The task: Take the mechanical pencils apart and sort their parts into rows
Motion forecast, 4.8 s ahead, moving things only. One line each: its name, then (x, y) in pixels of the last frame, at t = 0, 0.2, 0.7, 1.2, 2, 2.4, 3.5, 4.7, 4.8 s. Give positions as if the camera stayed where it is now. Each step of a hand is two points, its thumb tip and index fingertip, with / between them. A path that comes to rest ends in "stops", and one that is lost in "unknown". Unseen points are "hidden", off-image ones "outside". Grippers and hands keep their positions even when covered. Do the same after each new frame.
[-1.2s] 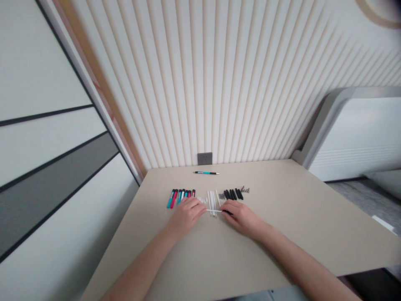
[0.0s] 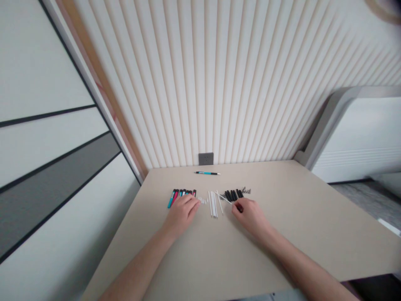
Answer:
white inner lead tube: (226, 200) (224, 202) (221, 201) (220, 200) (216, 202) stops
black pencil grip: hidden hidden hidden hidden hidden hidden (217, 207) (240, 193) (239, 193)
left hand: (199, 204)/(201, 205) (199, 205)/(201, 206) (201, 208)/(203, 209) (203, 209)/(204, 210) (204, 210)/(205, 213) (206, 210)/(207, 214) (212, 211)/(212, 210) (216, 192)/(218, 195) (216, 192)/(218, 195)
right hand: (236, 207)/(235, 212) (233, 209)/(233, 216) (230, 209)/(231, 217) (225, 212)/(225, 217) (222, 210)/(220, 212) (223, 205)/(220, 208) (218, 210)/(214, 205) (244, 194)/(240, 192) (242, 195)/(239, 193)

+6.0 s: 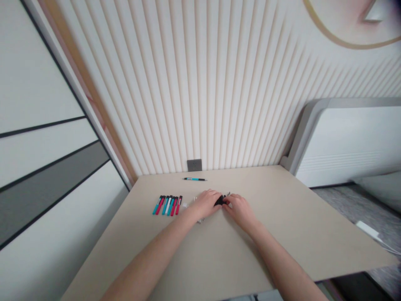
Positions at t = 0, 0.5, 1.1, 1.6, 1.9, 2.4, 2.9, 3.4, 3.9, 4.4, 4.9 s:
teal mechanical pencil barrel: (194, 179) (194, 179) (194, 179) (194, 179) (194, 179) (194, 179) (195, 188) (196, 199) (194, 214) stops
black pencil grip: (202, 180) (202, 180) (202, 180) (202, 180) (202, 180) (202, 180) (204, 188) (206, 198) (206, 212) stops
left hand: (222, 206)/(223, 200) (220, 206)/(222, 198) (223, 206)/(224, 199) (222, 205)/(224, 199) (223, 205)/(225, 199) (217, 194)/(218, 188) unknown
right hand: (226, 205)/(224, 205) (225, 204)/(225, 205) (232, 205)/(228, 202) (228, 204)/(223, 202) (229, 204)/(225, 200) (231, 202)/(226, 196) (229, 199)/(225, 197) (219, 200)/(215, 199) (210, 212)/(207, 214) (214, 207)/(216, 218) (214, 207)/(214, 216)

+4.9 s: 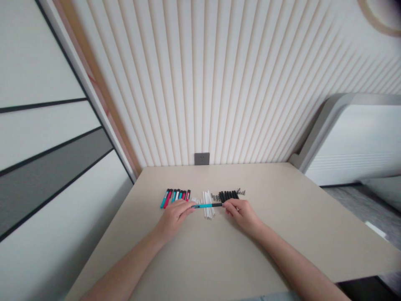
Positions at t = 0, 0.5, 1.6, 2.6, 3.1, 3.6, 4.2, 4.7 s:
black pencil grip: (217, 205) (217, 203) (218, 207) (219, 210) (219, 208) (220, 212) (221, 211) (233, 209)
silver cone pencil tip: hidden (225, 202) (247, 191) (247, 194) stops
right hand: (226, 203)/(225, 212) (225, 205)/(223, 203) (248, 194)/(246, 188) (219, 213)/(220, 214) (222, 211)/(220, 204) (219, 214)/(216, 209) (218, 215)/(216, 212) (228, 209)/(227, 209)

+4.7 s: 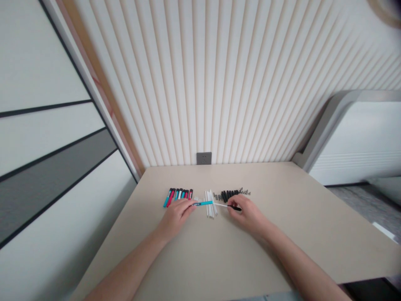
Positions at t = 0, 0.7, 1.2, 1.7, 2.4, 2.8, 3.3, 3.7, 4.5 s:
teal mechanical pencil barrel: (204, 203) (204, 209) (207, 218) (207, 213) (161, 198) (163, 197) (165, 195) hidden hidden
left hand: (195, 207)/(198, 203) (198, 211)/(198, 211) (202, 218)/(200, 215) (197, 209)/(197, 209) (162, 184)/(162, 181) (167, 187)/(168, 189) (168, 187)/(170, 188) (169, 187)/(169, 189) (162, 184)/(165, 185)
right hand: (230, 208)/(229, 209) (232, 211)/(230, 209) (214, 225)/(210, 226) (215, 218)/(213, 222) (219, 214)/(213, 214) (210, 209)/(212, 210) (205, 203)/(210, 205) (215, 197)/(216, 200) (233, 209)/(231, 211)

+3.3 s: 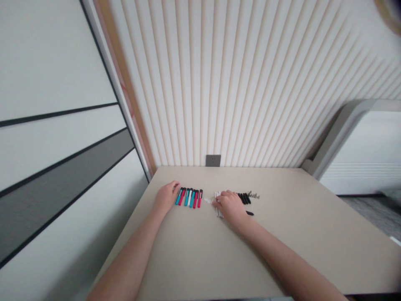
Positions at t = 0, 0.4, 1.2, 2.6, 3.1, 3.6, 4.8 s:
black pencil grip: (250, 213) (249, 212) (246, 211) (240, 214) (237, 218) hidden hidden
white inner lead tube: hidden hidden (234, 206) (221, 209) (220, 211) (229, 202) (224, 202)
left hand: (180, 186)/(180, 187) (180, 186)/(180, 188) (173, 182)/(176, 184) (210, 203)/(210, 207) (211, 205)/(212, 209) (218, 220)/(223, 217) (222, 229)/(228, 215)
right hand: (214, 203)/(219, 205) (225, 197)/(225, 200) (243, 210)/(240, 212) (235, 214)/(230, 216) (232, 220)/(230, 223) (237, 211)/(237, 217) (230, 212)/(231, 218)

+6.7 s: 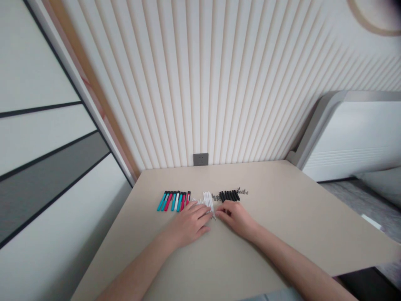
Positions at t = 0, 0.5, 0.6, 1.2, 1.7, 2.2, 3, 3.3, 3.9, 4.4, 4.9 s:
black pencil grip: hidden (209, 212) (209, 211) (203, 201) (201, 203) (201, 203) (207, 210) (235, 185) (236, 195) hidden hidden
left hand: (211, 228)/(216, 216) (207, 215)/(209, 213) (206, 214)/(209, 211) (199, 205)/(200, 203) (197, 205)/(200, 204) (198, 206)/(201, 204) (205, 216)/(207, 212) (201, 214)/(205, 212) (201, 214)/(204, 215) stops
right hand: (217, 212)/(216, 216) (213, 215)/(211, 215) (213, 215)/(210, 213) (220, 207)/(216, 205) (216, 195)/(217, 198) (221, 199)/(218, 198) (211, 209)/(206, 207) (236, 187)/(232, 186) (235, 193)/(227, 193) (230, 202)/(223, 192) (233, 200)/(225, 192)

